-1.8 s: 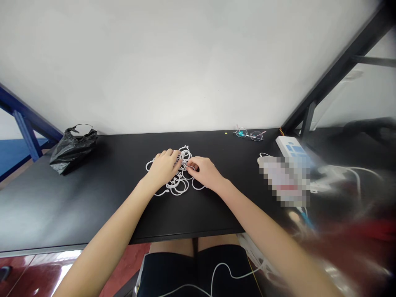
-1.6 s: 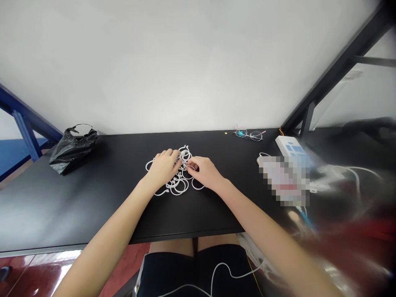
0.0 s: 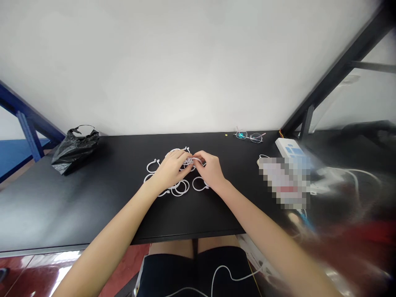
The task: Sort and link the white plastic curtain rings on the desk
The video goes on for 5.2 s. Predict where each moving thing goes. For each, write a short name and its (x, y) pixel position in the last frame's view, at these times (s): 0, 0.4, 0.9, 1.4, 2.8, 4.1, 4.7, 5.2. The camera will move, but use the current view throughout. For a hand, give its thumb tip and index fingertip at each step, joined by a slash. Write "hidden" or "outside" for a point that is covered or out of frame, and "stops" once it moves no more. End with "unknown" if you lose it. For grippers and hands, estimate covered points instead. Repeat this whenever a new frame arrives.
white plastic curtain ring: (194, 161) (195, 159) (193, 156) (190, 159) (142, 150) (125, 161) stops
white plastic curtain ring: (153, 167) (153, 167) (153, 167) (153, 167) (153, 167) (155, 159) (183, 159) (187, 157)
left hand: (191, 164)/(194, 159) (191, 163)/(193, 162) (196, 166)/(195, 152) (195, 164)/(195, 150) (149, 147)/(143, 148) (158, 157)/(163, 154) (193, 163)/(193, 157) (192, 157)/(193, 153)
right hand: (195, 160)/(192, 161) (197, 157)/(193, 157) (194, 152)/(192, 156) (191, 154)/(189, 163) (199, 147)/(199, 152) (198, 149)/(198, 154) (189, 159)/(189, 157) (193, 153)/(191, 154)

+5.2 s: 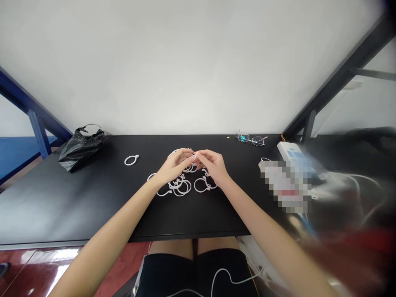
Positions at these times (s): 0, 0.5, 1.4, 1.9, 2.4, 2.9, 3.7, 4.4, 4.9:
white plastic curtain ring: (191, 158) (191, 156) (188, 155) (190, 155) (164, 140) (150, 154) (150, 152) stops
left hand: (194, 158)/(195, 154) (195, 158)/(195, 157) (191, 153)/(193, 156) (194, 159)/(193, 153) (158, 135)/(166, 149) (146, 148)/(152, 148) (154, 147)/(150, 142) (175, 163)/(181, 156) (178, 165)/(182, 159)

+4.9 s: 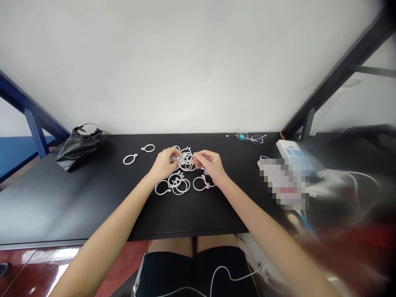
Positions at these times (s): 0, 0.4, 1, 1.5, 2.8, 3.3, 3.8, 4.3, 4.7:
right hand: (193, 153)/(193, 159) (191, 157)/(191, 161) (188, 162)/(188, 167) (188, 162)/(188, 167) (187, 165)/(187, 170) stops

